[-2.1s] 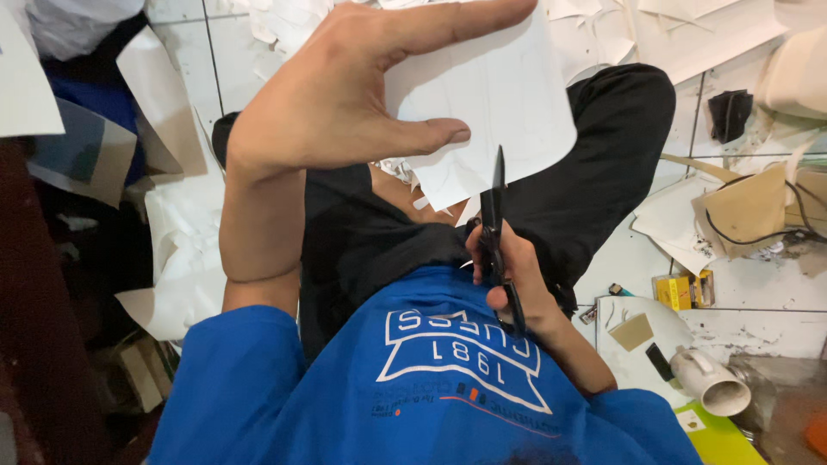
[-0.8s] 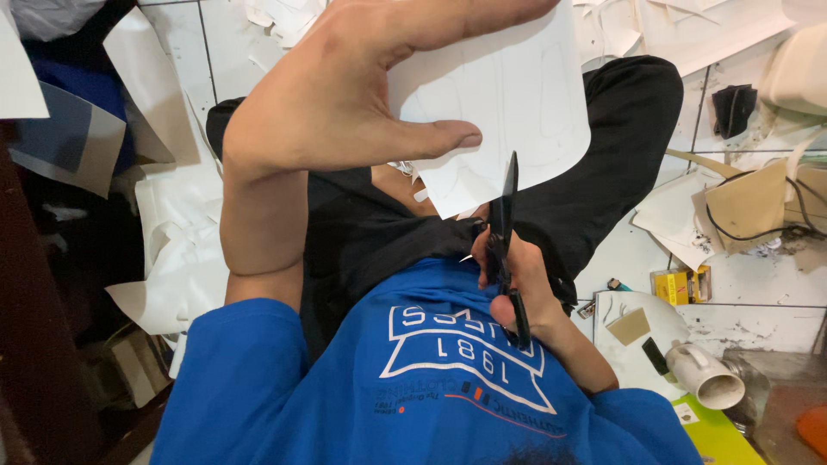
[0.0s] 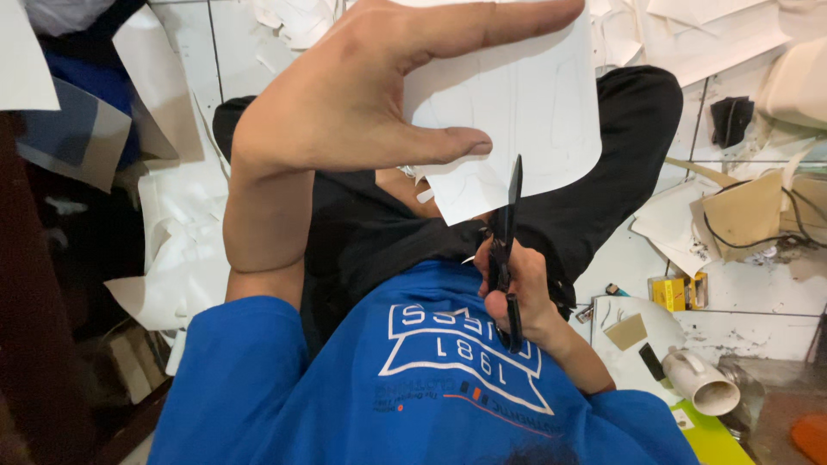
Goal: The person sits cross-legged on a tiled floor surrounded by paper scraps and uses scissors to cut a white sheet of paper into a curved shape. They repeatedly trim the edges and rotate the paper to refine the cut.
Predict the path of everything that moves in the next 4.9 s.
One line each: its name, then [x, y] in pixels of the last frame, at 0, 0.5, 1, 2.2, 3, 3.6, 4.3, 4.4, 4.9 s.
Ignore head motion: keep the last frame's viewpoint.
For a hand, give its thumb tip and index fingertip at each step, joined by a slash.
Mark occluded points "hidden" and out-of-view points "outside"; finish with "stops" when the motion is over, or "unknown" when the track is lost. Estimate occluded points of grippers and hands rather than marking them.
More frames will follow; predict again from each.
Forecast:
white paper sheet with pencil outlines: [507, 114] [509, 116] [506, 127] [506, 132] [510, 145] [506, 154] [499, 173] stops
left hand: [489, 135]/[556, 21] [502, 133]/[565, 21] [496, 157]/[556, 43] [494, 162]/[568, 44] [483, 186]/[573, 67] [504, 160]/[558, 84] [486, 181]/[559, 122] [485, 180]/[560, 123] [482, 180]/[563, 128]
right hand: [497, 315]/[484, 277] [500, 313]/[483, 280] [495, 321]/[472, 269] [489, 314]/[483, 286] [498, 305]/[480, 271] [491, 309]/[484, 287] [494, 308]/[475, 277] [493, 306]/[476, 282] [493, 311]/[486, 295]

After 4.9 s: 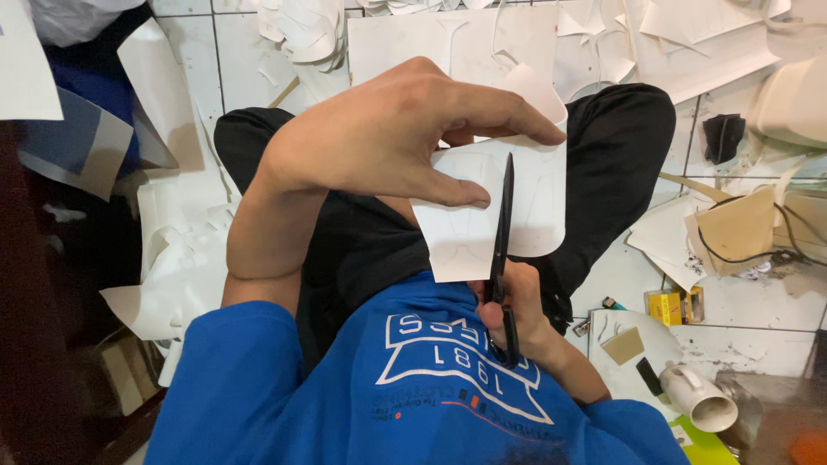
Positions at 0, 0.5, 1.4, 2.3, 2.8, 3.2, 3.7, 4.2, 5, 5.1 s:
black scissors: [499, 265] [498, 258] [495, 210] [499, 211] [500, 210] [494, 216] [497, 219] [497, 216] [493, 227] [495, 229]
white paper sheet with pencil outlines: [494, 194] [495, 191] [496, 144] [477, 165] [490, 171] [478, 187] [466, 197] [451, 205] [452, 215] [447, 216]
left hand: [478, 196]/[555, 146] [476, 199]/[554, 148] [489, 102]/[494, 110] [481, 129]/[487, 123] [478, 148]/[484, 132] [469, 161]/[477, 147] [472, 163]/[483, 158] [453, 166]/[467, 162] [461, 179]/[470, 176] [457, 177]/[471, 172]
right hand: [488, 324]/[482, 308] [490, 321]/[478, 289] [514, 256]/[466, 257] [501, 284]/[470, 204] [499, 274]/[459, 183] [487, 296]/[454, 187] [503, 276]/[456, 199] [495, 264]/[466, 225] [470, 294]/[461, 229] [476, 323]/[460, 261]

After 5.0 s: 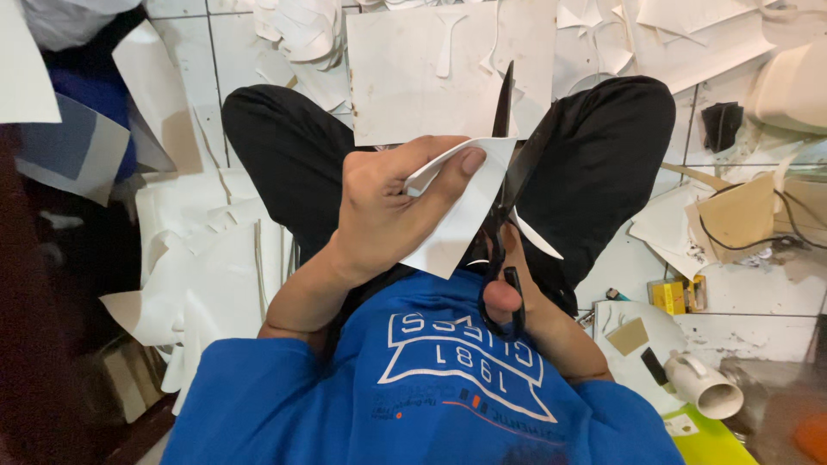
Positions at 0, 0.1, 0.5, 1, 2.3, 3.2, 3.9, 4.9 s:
black scissors: [499, 220] [500, 222] [498, 221] [491, 219] [472, 209] [476, 214] [480, 221] [484, 222]
white paper sheet with pencil outlines: [465, 200] [461, 202] [454, 198] [435, 196] [400, 174] [404, 167] [393, 161] [394, 162]
left hand: [474, 163]/[483, 160] [470, 161]/[484, 156] [472, 158]/[475, 156] [463, 152]/[468, 164] [469, 203]/[419, 156] [444, 155]/[446, 181] [459, 163]/[445, 212] [443, 180]/[429, 220]
right hand: [477, 287]/[466, 222] [484, 316]/[465, 255] [510, 288]/[476, 231] [519, 307]/[466, 252] [431, 265]/[435, 260] [481, 306]/[456, 257] [475, 305]/[464, 273] [486, 304]/[470, 276]

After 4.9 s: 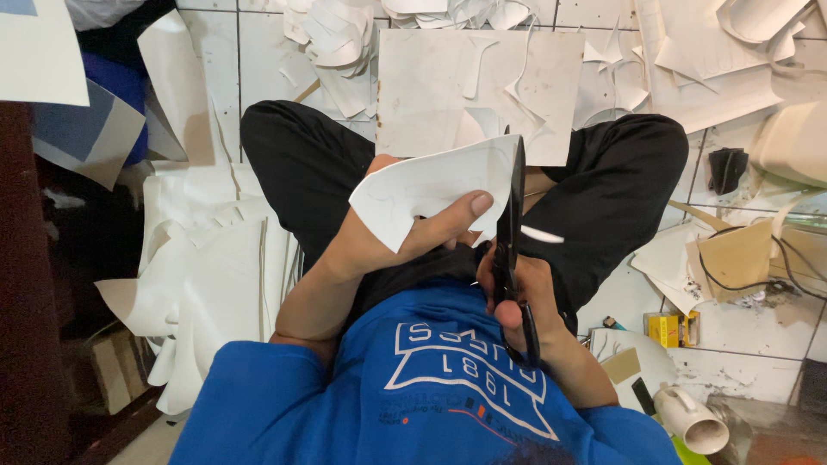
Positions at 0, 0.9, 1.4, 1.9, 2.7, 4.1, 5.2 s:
black scissors: [507, 248] [509, 248] [503, 224] [510, 220] [508, 242] [515, 247] [534, 248]
white paper sheet with pencil outlines: [437, 187] [438, 186] [449, 116] [454, 136] [459, 128] [486, 145] [514, 198]
left hand: [485, 211]/[465, 246] [486, 220]/[468, 241] [495, 178]/[476, 144] [511, 178]/[495, 132] [505, 187]/[492, 110] [512, 211]/[496, 105] [529, 249]/[535, 160]
right hand: [506, 331]/[486, 299] [513, 333]/[485, 293] [503, 299]/[477, 272] [509, 296]/[478, 264] [512, 321]/[489, 290] [507, 319]/[497, 296] [521, 309]/[507, 295]

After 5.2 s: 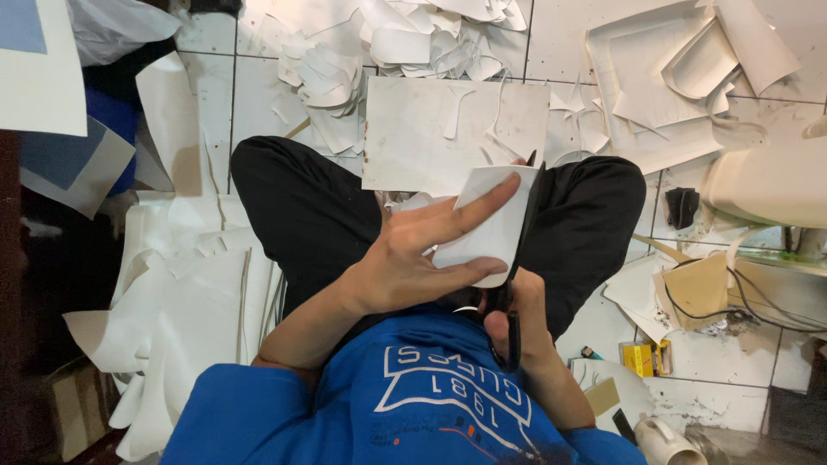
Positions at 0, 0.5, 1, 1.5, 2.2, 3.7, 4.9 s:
black scissors: [509, 274] [610, 227] [611, 194] [494, 250] [496, 247] [495, 254] [496, 260]
white paper sheet with pencil outlines: [488, 226] [471, 263] [455, 171] [423, 129] [448, 152] [502, 145] [521, 177]
left hand: [503, 273]/[505, 193] [454, 290]/[503, 196] [473, 205]/[457, 183] [441, 164]/[418, 119] [468, 192]/[457, 144] [493, 210]/[469, 158] [492, 224]/[491, 157]
right hand: [498, 330]/[486, 320] [534, 286]/[535, 250] [526, 208]/[533, 203] [482, 297]/[471, 259] [492, 309]/[467, 252] [500, 321]/[470, 282] [499, 328]/[475, 301]

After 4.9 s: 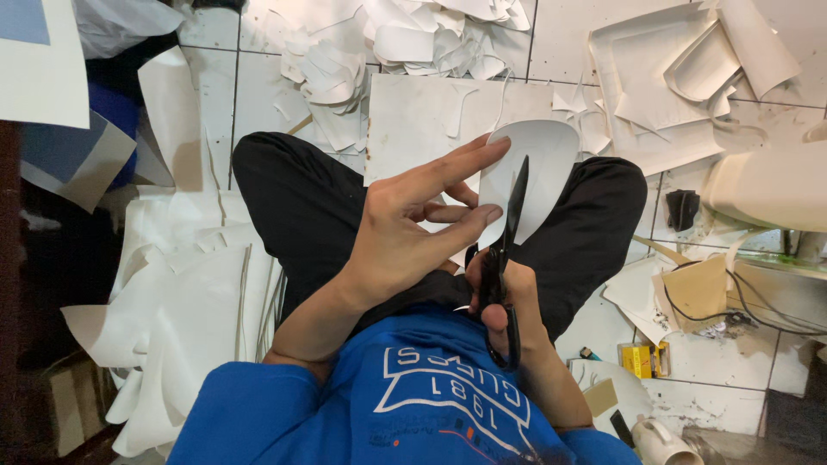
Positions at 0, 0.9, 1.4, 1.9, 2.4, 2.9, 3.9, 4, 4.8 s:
white paper sheet with pencil outlines: [527, 174] [520, 199] [516, 197] [532, 187] [531, 200] [539, 206] [534, 198] [530, 197] [537, 198]
left hand: [496, 222]/[498, 154] [492, 205]/[496, 174] [495, 208]/[491, 175] [487, 201]/[476, 193] [491, 194]/[479, 192] [499, 209]/[488, 208] [494, 209]/[479, 213] [493, 215]/[476, 221] [497, 214]/[485, 217]
right hand: [502, 326]/[477, 299] [508, 323]/[467, 290] [511, 319]/[478, 297] [516, 321]/[478, 300] [551, 326]/[473, 264] [543, 322]/[481, 256] [551, 336]/[469, 286] [548, 336]/[474, 264] [537, 333]/[474, 230]

